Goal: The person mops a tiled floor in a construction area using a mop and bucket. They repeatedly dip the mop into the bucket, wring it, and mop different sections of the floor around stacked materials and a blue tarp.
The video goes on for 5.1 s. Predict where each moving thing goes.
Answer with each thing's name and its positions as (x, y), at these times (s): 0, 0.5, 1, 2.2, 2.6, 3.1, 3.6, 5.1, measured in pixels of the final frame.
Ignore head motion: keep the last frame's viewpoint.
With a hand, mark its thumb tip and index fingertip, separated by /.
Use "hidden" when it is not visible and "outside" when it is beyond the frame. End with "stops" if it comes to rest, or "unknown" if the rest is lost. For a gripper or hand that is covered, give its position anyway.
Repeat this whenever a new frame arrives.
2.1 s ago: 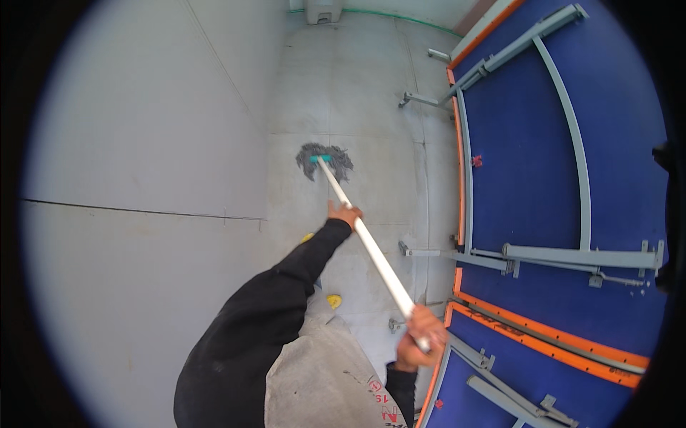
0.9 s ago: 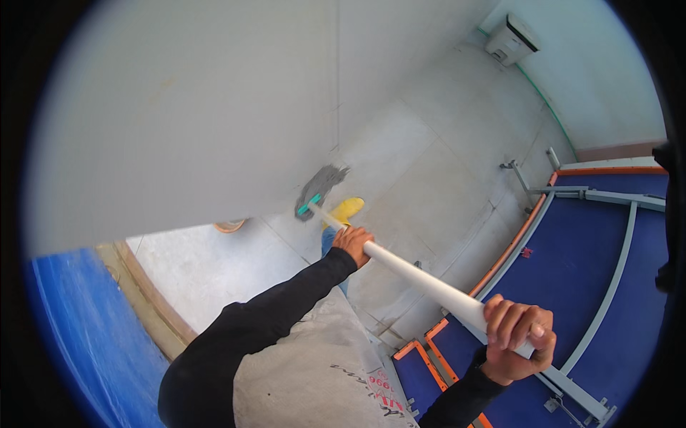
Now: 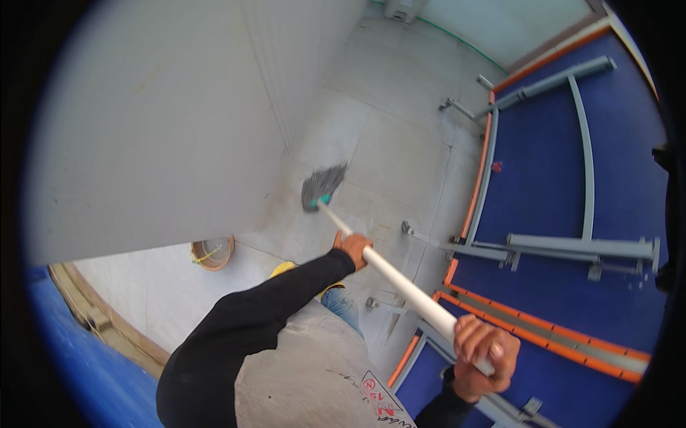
string mop with white handle and teal head: (347, 231) (344, 234) (334, 362) (399, 325) (382, 354) (292, 328) (312, 399) (275, 407)
left hand: (376, 257)/(366, 253) (346, 246)/(349, 246) (321, 369)/(327, 367) (378, 322)/(377, 322) (355, 363)/(361, 364) (293, 334)/(292, 326) (305, 385)/(304, 378) (275, 402)/(280, 402)
right hand: (497, 349)/(476, 359) (343, 393)/(335, 387) outside outside outside outside outside outside

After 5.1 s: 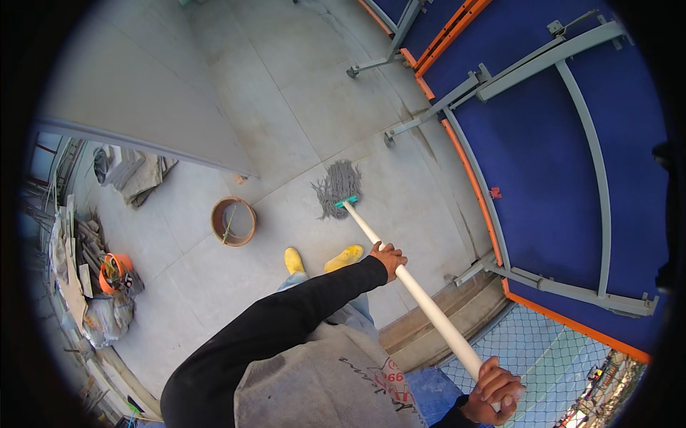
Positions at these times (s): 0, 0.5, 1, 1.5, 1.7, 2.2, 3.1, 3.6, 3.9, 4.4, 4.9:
string mop with white handle and teal head: (374, 240) (338, 214) (282, 292) (162, 311) (163, 288) (116, 354) (204, 283) (216, 283) (215, 305) (213, 279) (221, 279)
left hand: (390, 270)/(395, 264) (359, 244)/(360, 237) (392, 321)/(394, 306) (262, 289)/(244, 279) (227, 236)/(215, 232) (230, 236)/(222, 234) (205, 268)/(207, 269) (220, 287)/(216, 277) (200, 311)/(201, 302) (211, 236)/(228, 228) (218, 234)/(229, 227)
right hand: (505, 394)/(492, 398) (461, 373)/(447, 376) unknown

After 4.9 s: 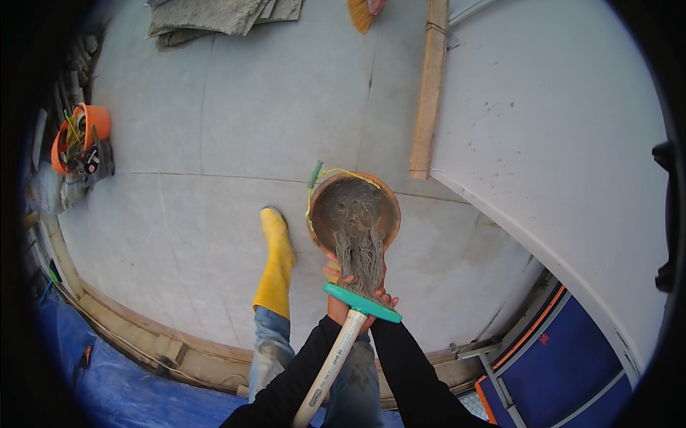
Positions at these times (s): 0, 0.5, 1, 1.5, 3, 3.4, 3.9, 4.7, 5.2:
string mop with white handle and teal head: (332, 364) (337, 357) (332, 358) (351, 347) (351, 400) outside (420, 427) (481, 365) (442, 388)
left hand: (351, 274)/(378, 272) (358, 264)/(372, 275) (351, 269)/(370, 278) (372, 263)/(367, 263) (175, 415)/(171, 396) outside (312, 384)/(322, 363) (407, 383)/(419, 368) (280, 310)/(282, 296)
right hand: (381, 253)/(356, 248) (357, 226)/(363, 209) (349, 228)/(345, 215) (346, 234)/(345, 222) outside/(291, 404) outside/(362, 412) outside (405, 405)/(423, 395) outside/(376, 427)

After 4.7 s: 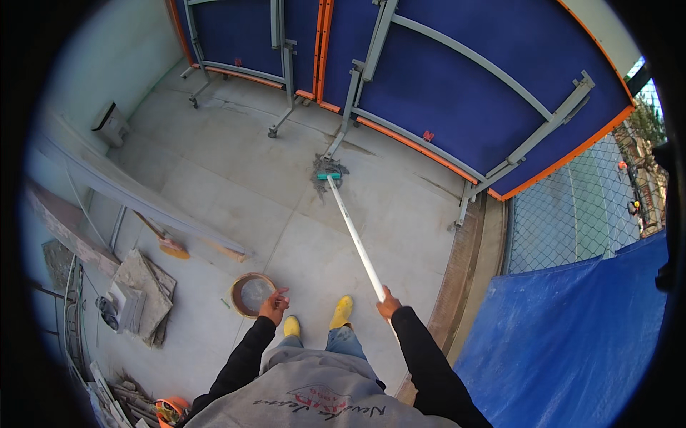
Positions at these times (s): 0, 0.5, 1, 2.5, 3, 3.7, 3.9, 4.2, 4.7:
string mop with white handle and teal head: (355, 235) (382, 268) (374, 204) (407, 251) (390, 286) (378, 279) (392, 240) (373, 291) (377, 239)
left hand: (285, 301)/(284, 292) (258, 345)/(255, 341) (313, 284)/(314, 277) (294, 239)/(297, 235) (329, 306)/(347, 303) (339, 311)/(347, 311) (357, 266)/(367, 264) (325, 343)/(339, 341) (341, 280)/(348, 277)
right hand: (378, 305)/(386, 286) (401, 355)/(413, 336) (375, 257)/(383, 245) (368, 301)/(379, 302) (342, 349)/(356, 345) (323, 348)/(338, 348) (343, 295)/(360, 294) (323, 385)/(341, 379) (340, 318)/(352, 313)

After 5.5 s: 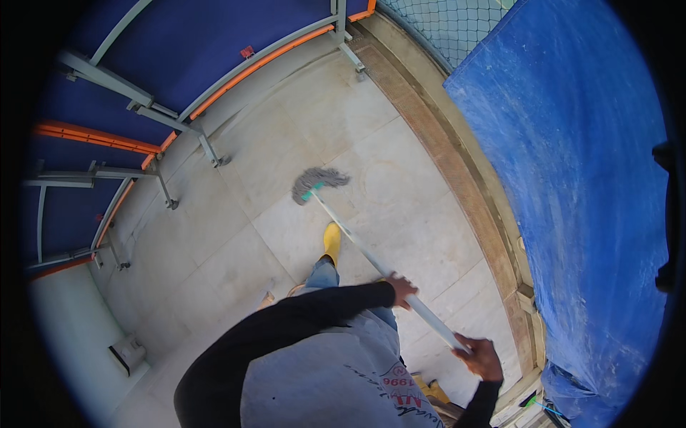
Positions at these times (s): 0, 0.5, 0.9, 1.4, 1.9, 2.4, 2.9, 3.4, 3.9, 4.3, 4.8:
string mop with white handle and teal head: (362, 249) (375, 282) (462, 321) (354, 320) (429, 335) (407, 286) (416, 261) (440, 184) (479, 261) (476, 278) (453, 238)
left hand: (405, 314)/(411, 296) (411, 307)/(411, 293) (492, 353)/(495, 336) (383, 326)/(382, 318) (448, 367)/(457, 358) (416, 312)/(418, 313) (427, 303)/(429, 294) (438, 274)/(439, 256) (478, 308)/(493, 296) (470, 331)/(476, 323) (433, 263)/(437, 258)
right hand: (452, 354)/(455, 339) (468, 357)/(466, 341) (538, 387)/(542, 377) (445, 375)/(444, 364) (490, 418)/(496, 410) (444, 393)/(451, 384) (453, 370)/(459, 360) (475, 252)/(477, 239) (511, 357)/(515, 348) (507, 385)/(511, 376) (478, 340)/(485, 326)

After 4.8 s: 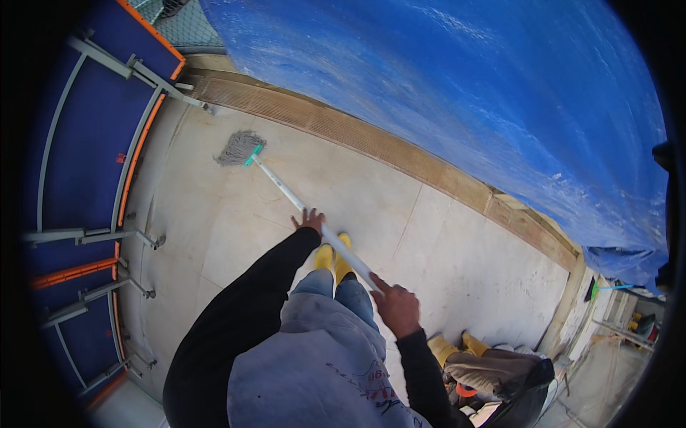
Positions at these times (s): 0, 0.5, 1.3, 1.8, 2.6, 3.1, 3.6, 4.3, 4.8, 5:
string mop with white handle and teal head: (294, 199) (428, 275) (357, 281) (454, 333) (452, 361) (376, 304) (461, 366) (488, 321) (501, 312) (518, 314)
left hand: (320, 230)/(324, 223) (437, 332)/(447, 320) (367, 300)/(373, 290) (452, 350)/(458, 341) (449, 387)/(455, 378) (384, 318)/(386, 313) (443, 392)/(450, 389) (460, 325)/(464, 323) (468, 319)/(476, 320) (486, 324)/(492, 326)
right hand: (375, 296)/(376, 276) (460, 413)/(473, 398) (426, 386)/(429, 369) (489, 423)/(494, 413) outside (442, 398)/(447, 387) outside (490, 403)/(496, 397) (508, 396)/(515, 388) (516, 397)/(522, 391)

